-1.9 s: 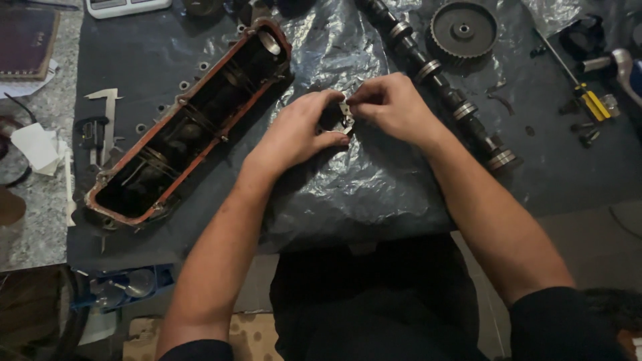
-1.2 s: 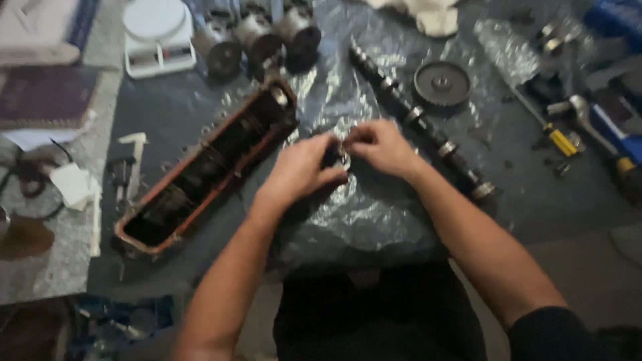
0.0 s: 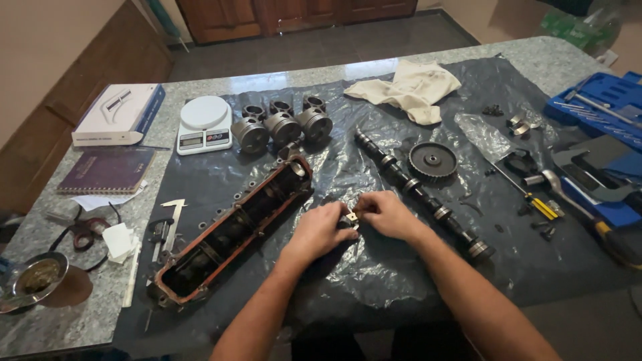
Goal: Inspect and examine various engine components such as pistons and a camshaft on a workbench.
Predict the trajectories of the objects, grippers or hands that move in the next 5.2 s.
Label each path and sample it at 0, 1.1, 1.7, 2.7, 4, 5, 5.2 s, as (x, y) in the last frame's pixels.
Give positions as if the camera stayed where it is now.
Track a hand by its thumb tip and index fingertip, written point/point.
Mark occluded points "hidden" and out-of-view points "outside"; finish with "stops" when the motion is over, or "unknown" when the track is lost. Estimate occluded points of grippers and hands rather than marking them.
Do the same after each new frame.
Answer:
small metal flange ring: (347, 220) (360, 229) (355, 224) stops
left hand: (355, 234)/(345, 214) (355, 250)/(344, 201) (361, 245)/(344, 207) (350, 239)/(340, 211) (351, 236)/(338, 214) (348, 234)/(339, 204) (347, 233)/(338, 206)
right hand: (361, 217)/(357, 213) (358, 210)/(354, 203) (354, 216)/(346, 207) (347, 215)/(346, 208) (346, 217)/(345, 213) stops

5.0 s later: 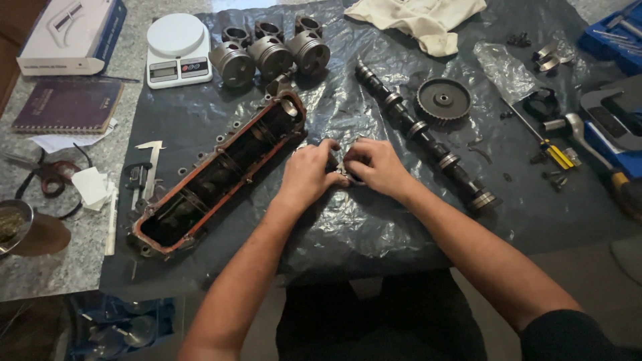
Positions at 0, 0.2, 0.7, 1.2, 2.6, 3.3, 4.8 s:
small metal flange ring: (348, 170) (351, 170) (348, 169) (343, 171) (350, 168) (335, 170) (340, 172)
left hand: (345, 182)/(336, 148) (344, 181)/(335, 150) (346, 186)/(331, 144) (342, 183)/(327, 139) (335, 187)/(338, 176) (341, 191)/(341, 155) (343, 185)/(343, 155)
right hand: (348, 164)/(345, 162) (347, 165)/(346, 161) (344, 171)/(340, 164) (340, 174)/(344, 169) (376, 132)/(371, 121) (354, 168)/(346, 161) (354, 161)/(348, 156)

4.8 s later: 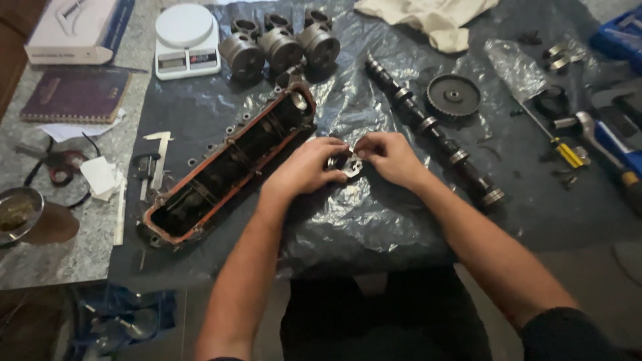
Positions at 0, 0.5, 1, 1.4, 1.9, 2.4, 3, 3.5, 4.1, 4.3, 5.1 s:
left hand: (348, 179)/(348, 149) (348, 179)/(349, 148) (348, 176)/(347, 144) (348, 178)/(347, 145) (350, 177)/(348, 145) (350, 179)/(348, 146) (349, 180)/(348, 147) (350, 183)/(347, 149) (353, 182)/(349, 149) (355, 182)/(350, 149) (360, 185)/(349, 146)
right hand: (359, 155)/(353, 149) (357, 159)/(352, 156) (359, 156)/(355, 151) (362, 157)/(358, 150) (362, 160)/(358, 152) (363, 161)/(363, 156) (363, 165)/(362, 158) (366, 165)/(365, 161) (360, 189)/(367, 175) (381, 144)/(389, 144) (374, 167)/(371, 151)

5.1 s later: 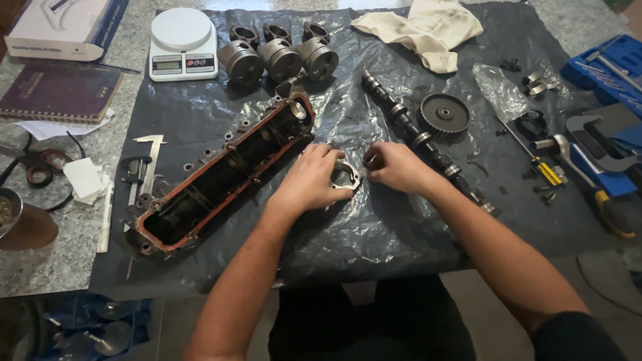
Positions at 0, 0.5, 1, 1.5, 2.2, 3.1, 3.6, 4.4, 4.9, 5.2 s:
left hand: (353, 196)/(342, 157) (352, 197)/(342, 165) (349, 198)/(347, 164) (348, 200)/(347, 166) (347, 198)/(347, 168) (347, 197)/(347, 168) (351, 194)/(343, 165) (357, 194)/(339, 169) (360, 197)/(332, 180) (363, 200)/(331, 181)
right hand: (366, 178)/(363, 162) (363, 175)/(358, 167) (356, 171)/(349, 164) (352, 173)/(350, 172) (356, 172)/(354, 171) (355, 177)/(353, 177) (359, 171)/(355, 168) (360, 173)/(359, 172) (357, 175)/(354, 173) (355, 176)/(353, 173)

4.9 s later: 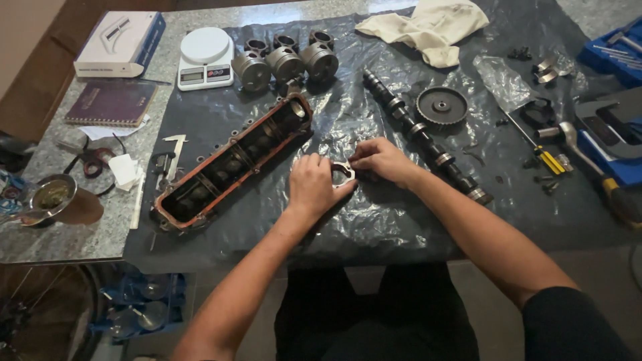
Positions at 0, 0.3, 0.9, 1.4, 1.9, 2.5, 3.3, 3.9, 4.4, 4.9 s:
left hand: (354, 185)/(327, 169) (356, 187)/(327, 170) (354, 189)/(331, 166) (354, 178)/(344, 160) (340, 157)/(344, 146) (325, 168)/(326, 164) (338, 200)/(331, 164) stops
right hand: (352, 165)/(350, 162) (350, 165)/(349, 163) (351, 162)/(350, 159) (368, 143)/(366, 137) (372, 145)/(369, 139) (353, 172)/(346, 165) (352, 169)/(348, 166) (351, 180)/(348, 175) (351, 184)/(349, 181) (354, 179)/(352, 175)

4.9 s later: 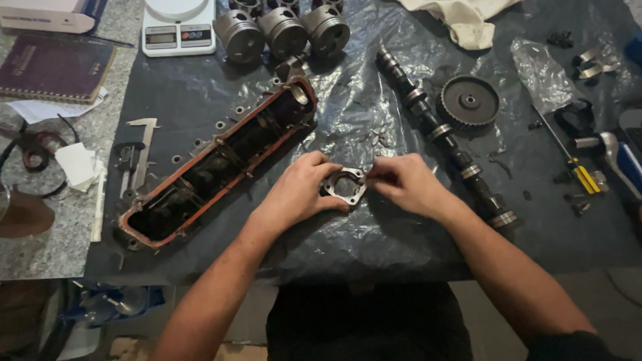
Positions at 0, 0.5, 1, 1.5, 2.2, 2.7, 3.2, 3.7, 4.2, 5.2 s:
left hand: (348, 212)/(341, 170) (347, 211)/(340, 169) (350, 211)/(335, 172) (353, 216)/(334, 161) (339, 216)/(349, 142) (347, 222)/(348, 146) (347, 218)/(344, 147) (352, 210)/(349, 151) (354, 207)/(345, 158) (338, 197)/(343, 146)
right hand: (369, 188)/(366, 182) (365, 195)/(365, 190) (362, 198)/(360, 190) (369, 188)/(367, 181) (370, 191)/(363, 185) (367, 198)/(363, 194) (365, 192)/(363, 187) (369, 186)/(363, 183) (368, 185)/(363, 180) (361, 183)/(355, 176)

